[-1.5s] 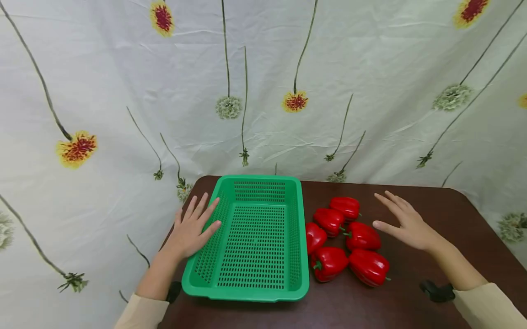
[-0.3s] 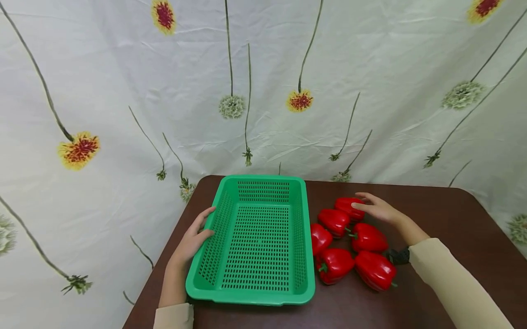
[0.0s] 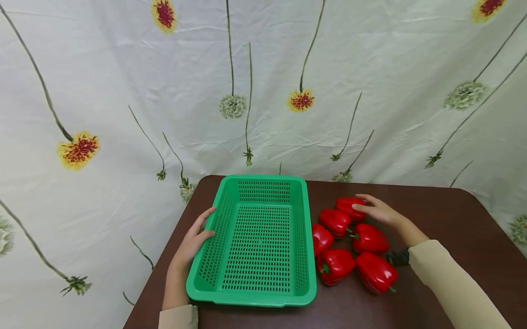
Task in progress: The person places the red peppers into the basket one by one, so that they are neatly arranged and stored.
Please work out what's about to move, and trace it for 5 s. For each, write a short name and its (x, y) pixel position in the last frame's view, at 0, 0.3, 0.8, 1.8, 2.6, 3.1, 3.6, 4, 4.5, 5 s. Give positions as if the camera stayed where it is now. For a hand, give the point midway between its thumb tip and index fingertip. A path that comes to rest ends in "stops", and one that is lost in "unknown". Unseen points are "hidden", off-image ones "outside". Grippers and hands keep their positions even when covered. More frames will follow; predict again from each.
red bell pepper: (352, 208) (351, 209) (351, 209) (352, 209) (357, 199) (350, 191) (332, 186) (313, 184) (294, 184) (275, 182)
right hand: (344, 200) (342, 201) (341, 201) (342, 204) (348, 192) (341, 184) (324, 179) (307, 177) (288, 177) (269, 174)

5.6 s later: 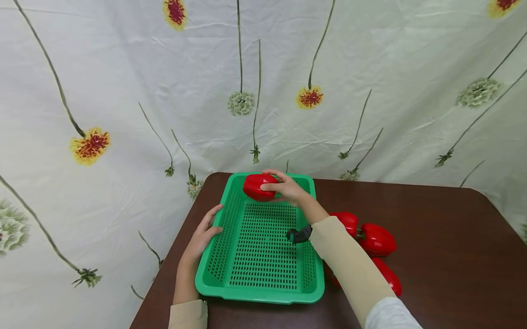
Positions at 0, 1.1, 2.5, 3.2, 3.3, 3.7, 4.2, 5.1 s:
red bell pepper: (260, 187) (251, 200) (252, 205) stops
right hand: (253, 179) (240, 194) (244, 191) (253, 180) (256, 182) (280, 190) (312, 200) (367, 216)

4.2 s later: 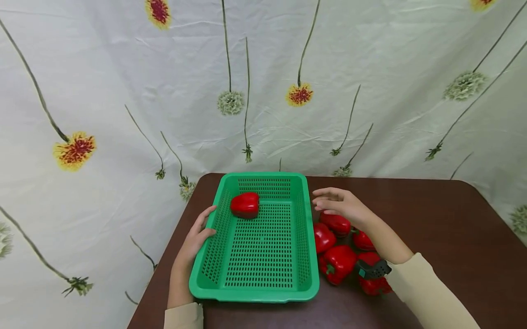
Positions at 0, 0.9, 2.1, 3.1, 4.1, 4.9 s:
red bell pepper: (365, 239) (365, 239) (369, 234) (367, 236) (372, 222) (347, 206)
right hand: (305, 198) (360, 212) (362, 224) (356, 228) (362, 214) (336, 197)

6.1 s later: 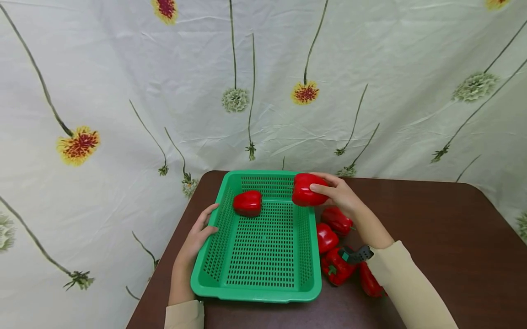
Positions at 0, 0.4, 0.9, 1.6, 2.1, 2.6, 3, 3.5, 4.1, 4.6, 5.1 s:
red bell pepper: (310, 189) (299, 188) (283, 189) (273, 189) (274, 191) (276, 194) (276, 197) (276, 203) (281, 204) stops
right hand: (299, 180) (287, 178) (271, 179) (261, 179) (263, 181) (264, 184) (263, 188) (261, 194) (266, 191) (268, 188) (269, 185)

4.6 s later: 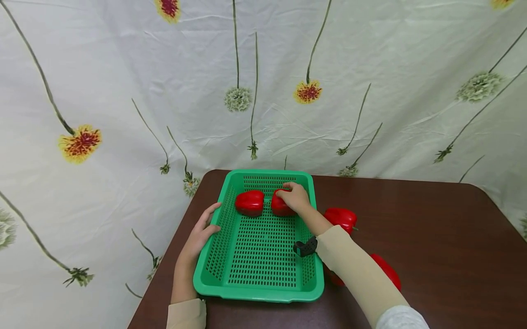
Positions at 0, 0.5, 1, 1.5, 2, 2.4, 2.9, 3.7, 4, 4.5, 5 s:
red bell pepper: (342, 219) (342, 219) (342, 219) (342, 219) (342, 219) (342, 219) (342, 219) (341, 220) (340, 220) (341, 215) (342, 207)
right hand: (270, 187) (271, 184) (278, 184) (301, 188) (322, 195) (338, 197) (340, 202) (327, 209) (328, 209) (331, 202) (332, 194)

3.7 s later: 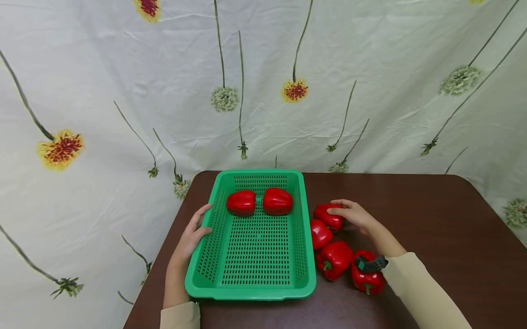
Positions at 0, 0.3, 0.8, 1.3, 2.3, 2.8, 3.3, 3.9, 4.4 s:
red bell pepper: (329, 217) (329, 217) (329, 211) (329, 203) (313, 196) (298, 195) (278, 196) (255, 199) (241, 203)
right hand: (318, 206) (319, 205) (322, 199) (322, 191) (307, 182) (293, 182) (274, 182) (249, 185) (236, 191)

